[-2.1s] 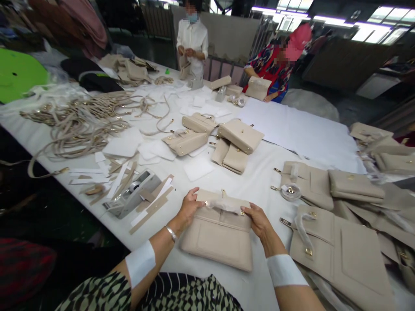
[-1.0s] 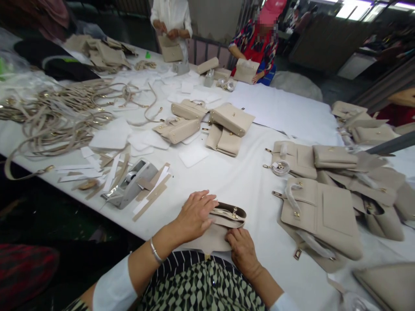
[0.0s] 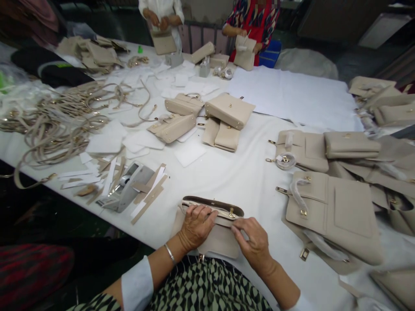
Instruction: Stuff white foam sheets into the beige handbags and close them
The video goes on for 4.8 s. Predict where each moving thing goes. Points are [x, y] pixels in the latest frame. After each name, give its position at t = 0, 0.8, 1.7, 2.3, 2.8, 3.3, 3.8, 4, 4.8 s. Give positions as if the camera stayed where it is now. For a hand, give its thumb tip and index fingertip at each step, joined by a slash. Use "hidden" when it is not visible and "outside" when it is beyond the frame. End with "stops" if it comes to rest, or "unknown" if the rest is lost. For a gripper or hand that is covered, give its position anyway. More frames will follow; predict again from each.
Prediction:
beige handbag: [214, 226] [207, 227] [214, 226] [205, 225] [197, 218] [198, 222] [200, 226] stops
white foam sheet: [189, 153] [189, 153] [189, 153] [189, 153] [188, 151] [190, 146] [203, 186] [209, 212] [218, 259]
left hand: [213, 222]/[217, 214] [241, 222]/[232, 212] [207, 202]/[206, 201] [183, 195]/[186, 183] [184, 169]/[184, 152] [184, 157]/[185, 157] [197, 191]/[193, 162] [210, 233]/[209, 183] [214, 271]/[215, 255]
right hand: [233, 229]/[230, 225] [230, 203]/[230, 205] [230, 203]/[232, 206] [227, 206]/[226, 196] [222, 216]/[217, 211] unknown

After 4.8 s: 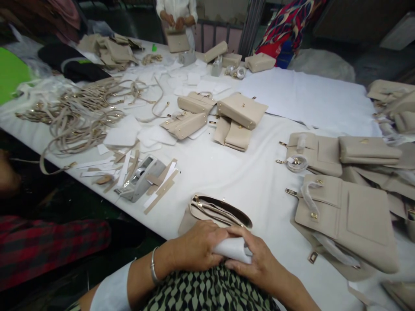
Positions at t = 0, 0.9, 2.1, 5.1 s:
beige handbag: [217, 216] [218, 233] [219, 223] [217, 222]
white foam sheet: [232, 250] [229, 212] [229, 208] hidden
left hand: [228, 261]/[229, 246] [206, 216]/[214, 214] [207, 213]/[212, 214] [210, 211]/[214, 212]
right hand: [229, 260]/[231, 226] [236, 216]/[245, 208] [244, 214]/[243, 210] [220, 216]/[223, 216]

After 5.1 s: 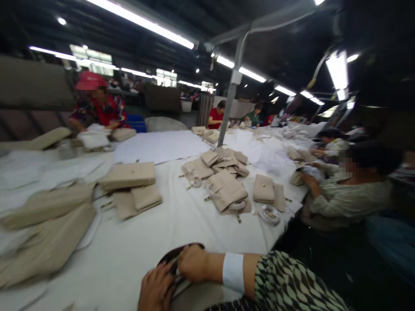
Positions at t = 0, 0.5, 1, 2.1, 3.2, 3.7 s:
beige handbag: [185, 281] [184, 291] [185, 288] [186, 286] [185, 290] [187, 291]
white foam sheet: hidden [182, 271] [183, 272] [185, 268] [181, 269] [179, 283]
left hand: [173, 283]/[177, 278] [174, 290]/[176, 289] [173, 287]/[175, 293] [172, 281]/[174, 282] [171, 273]/[171, 277] [171, 275]/[172, 276]
right hand: [183, 272]/[186, 269] [191, 260]/[191, 265] [193, 265]/[193, 270] [182, 273]/[195, 270] [183, 281]/[186, 278] [184, 287]/[184, 289]

